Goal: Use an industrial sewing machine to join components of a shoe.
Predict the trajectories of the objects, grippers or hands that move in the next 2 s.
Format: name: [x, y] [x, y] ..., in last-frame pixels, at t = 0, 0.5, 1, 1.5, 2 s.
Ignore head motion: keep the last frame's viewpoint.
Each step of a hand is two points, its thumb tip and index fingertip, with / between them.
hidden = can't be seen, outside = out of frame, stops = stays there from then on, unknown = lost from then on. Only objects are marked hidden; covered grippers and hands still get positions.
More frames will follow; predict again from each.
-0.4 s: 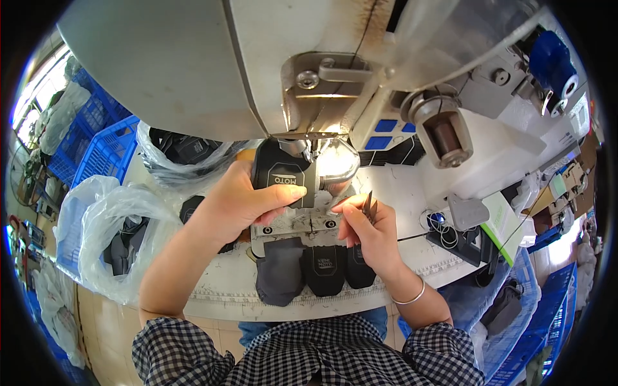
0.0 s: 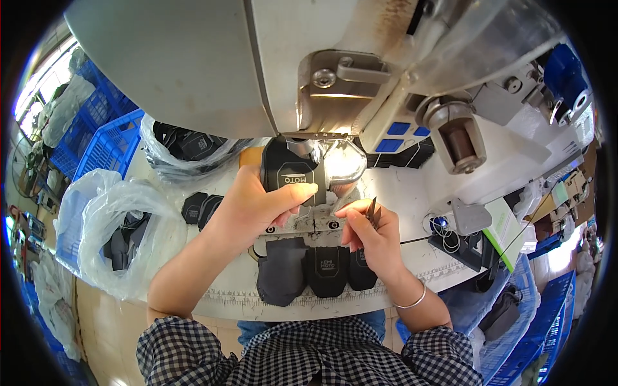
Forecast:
black shoe piece with white logo: [293, 172] [291, 159] [287, 152] stops
black thread snips: [373, 215] [373, 215] [393, 217] [472, 217] [470, 217]
left hand: [311, 189]/[299, 199] [310, 168]/[302, 171] [302, 157]/[298, 164] [302, 160]/[300, 160] [303, 164]/[300, 163]
right hand: [349, 213]/[338, 216] [352, 211]/[338, 217] [373, 216]/[362, 219] [466, 213]/[472, 220] [466, 215]/[473, 220]

